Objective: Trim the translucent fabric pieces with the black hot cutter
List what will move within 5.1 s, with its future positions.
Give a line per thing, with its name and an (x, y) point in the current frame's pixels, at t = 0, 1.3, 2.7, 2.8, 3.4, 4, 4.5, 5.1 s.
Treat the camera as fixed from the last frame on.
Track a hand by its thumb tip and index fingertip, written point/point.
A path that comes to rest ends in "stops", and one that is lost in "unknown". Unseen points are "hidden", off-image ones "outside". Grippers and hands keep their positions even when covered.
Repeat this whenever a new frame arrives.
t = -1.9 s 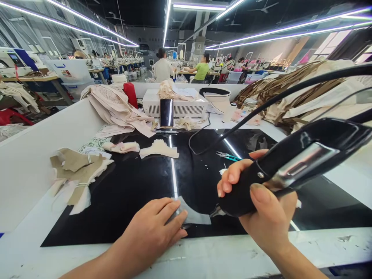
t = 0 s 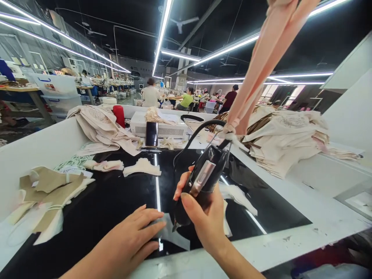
black hot cutter: (201, 180) (175, 179) (173, 181) (172, 182) (192, 188) (209, 178) (200, 168) (197, 168)
translucent fabric piece: (170, 232) (156, 239) (152, 241) (151, 243) (161, 235) (168, 225) (170, 227) (171, 227)
left hand: (157, 241)/(168, 227) (141, 247)/(140, 245) (129, 252)/(135, 248) (129, 249)/(135, 247) (136, 256)/(144, 250) (154, 246)/(163, 222) (163, 256)/(169, 216) (168, 265)/(171, 213)
right hand: (181, 191)/(190, 174) (147, 197)/(161, 177) (147, 197)/(158, 178) (146, 200)/(157, 180) (174, 199)/(179, 181) (190, 187)/(195, 172) (177, 179)/(185, 165) (176, 178)/(184, 166)

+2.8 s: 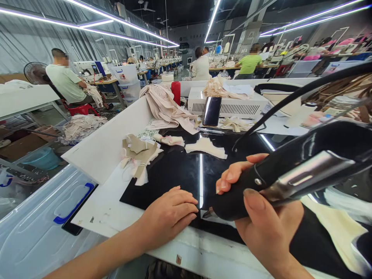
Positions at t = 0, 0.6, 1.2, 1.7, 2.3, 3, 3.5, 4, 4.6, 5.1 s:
black hot cutter: (294, 170) (351, 190) outside (359, 158) (345, 157) (357, 185) outside outside (344, 156) (345, 163)
translucent fabric piece: (218, 220) (228, 217) (236, 211) (238, 213) (239, 214) (232, 208) (235, 204) (219, 197) (222, 203) (222, 205)
left hand: (196, 215)/(200, 215) (202, 223)/(207, 221) (219, 223)/(230, 206) (229, 236)/(236, 202) (236, 247)/(237, 200) (236, 246)/(240, 202) (227, 233)/(225, 214) (205, 181)/(212, 180) (232, 239)/(234, 198) (231, 237)/(236, 198)
right hand: (242, 183)/(251, 162) (298, 195)/(298, 171) (329, 185)/(327, 163) (290, 168)/(298, 149) (282, 166)/(295, 151) (301, 195)/(297, 167) (333, 181)/(329, 156) (327, 176)/(331, 155) (281, 163)/(296, 148) (284, 172)/(296, 155)

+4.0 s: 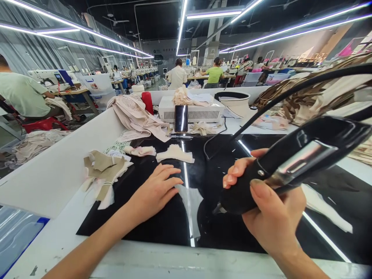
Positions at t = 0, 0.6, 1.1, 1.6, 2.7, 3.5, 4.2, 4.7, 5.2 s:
black hot cutter: (294, 164) (261, 156) (261, 162) (275, 176) (290, 157) (275, 164) (275, 166) (278, 176) (304, 162)
translucent fabric piece: (191, 203) (194, 209) (194, 211) (195, 212) (203, 208) (201, 207) (203, 206) (202, 206) (206, 208)
left hand: (177, 189)/(183, 187) (203, 245)/(204, 202) (203, 243)/(205, 202) (202, 242)/(206, 201) (197, 216)/(204, 216) (196, 221)/(204, 214) (196, 238)/(207, 219) (197, 239)/(206, 219) (201, 239)/(205, 217)
right hand: (247, 175)/(252, 155) (221, 167)/(233, 151) (222, 176)/(231, 158) (232, 193)/(234, 168) (241, 168)/(252, 152) (228, 177)/(240, 160) (231, 181)/(240, 162) (230, 196)/(236, 171) (253, 173)/(263, 156)

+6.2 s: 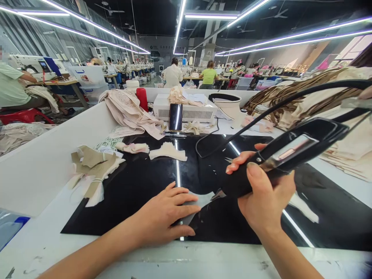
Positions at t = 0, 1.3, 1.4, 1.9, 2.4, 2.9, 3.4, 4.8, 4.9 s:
black hot cutter: (282, 157) (288, 145) stops
translucent fabric piece: (200, 201) (189, 202) (189, 200) (174, 179) (171, 151) (171, 152) hidden hidden hidden
left hand: (194, 237)/(202, 212) (179, 196)/(180, 199) (181, 194)/(180, 196) (175, 171)/(170, 174) (169, 147)/(167, 143) (169, 152)/(167, 146) (163, 145)/(162, 148) (240, 224)/(243, 214) (242, 227)/(244, 214)
right hand: (241, 160)/(256, 149) (249, 177)/(266, 168) (221, 189)/(217, 181) (184, 177)/(186, 183) (174, 151)/(175, 151) (174, 154)/(175, 149) (173, 179)/(169, 180) (262, 210)/(252, 215) (262, 209)/(254, 214)

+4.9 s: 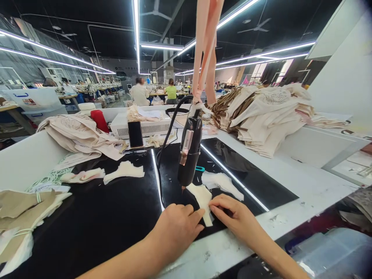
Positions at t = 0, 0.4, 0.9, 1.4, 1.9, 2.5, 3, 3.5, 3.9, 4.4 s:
translucent fabric piece: hidden hidden (214, 191) (199, 222) (171, 241) (148, 232) (140, 231) (135, 246) (135, 230) (147, 217)
left hand: (200, 227)/(202, 214) (202, 226)/(202, 206) (204, 220)/(201, 202) (193, 205)/(199, 211) (178, 224)/(175, 224) (146, 217)/(141, 221) (139, 214)/(136, 217) (135, 220)/(132, 224) (141, 213)/(139, 219) (136, 217)/(143, 218)
right hand: (211, 205)/(207, 212) (213, 199)/(212, 205) (219, 187)/(217, 195) (235, 234)/(220, 236) (187, 223)/(180, 216) (164, 233)/(168, 240) (156, 242)/(156, 250) (151, 230)/(147, 227) (156, 218)/(151, 225) (170, 217)/(165, 222)

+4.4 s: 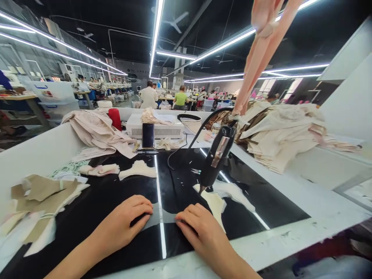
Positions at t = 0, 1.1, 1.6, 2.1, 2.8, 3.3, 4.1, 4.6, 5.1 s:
translucent fabric piece: hidden (219, 188) (239, 179) (254, 187) (161, 226) (159, 228) (161, 215) (155, 227) (154, 235)
left hand: (148, 215)/(154, 217) (147, 218)/(153, 216) (147, 216)/(152, 215) (146, 215)/(151, 213) (163, 232)/(161, 233) (157, 215)/(150, 222) (146, 198)/(136, 214) (144, 195)/(139, 208) (138, 212)/(139, 223)
right hand: (181, 219)/(176, 224) (218, 185)/(219, 180) (235, 177)/(236, 175) (253, 175)/(251, 177) (159, 218)/(158, 228) (160, 216)/(160, 219) (177, 217)/(188, 238) (164, 244)/(178, 256) (173, 227)/(168, 234)

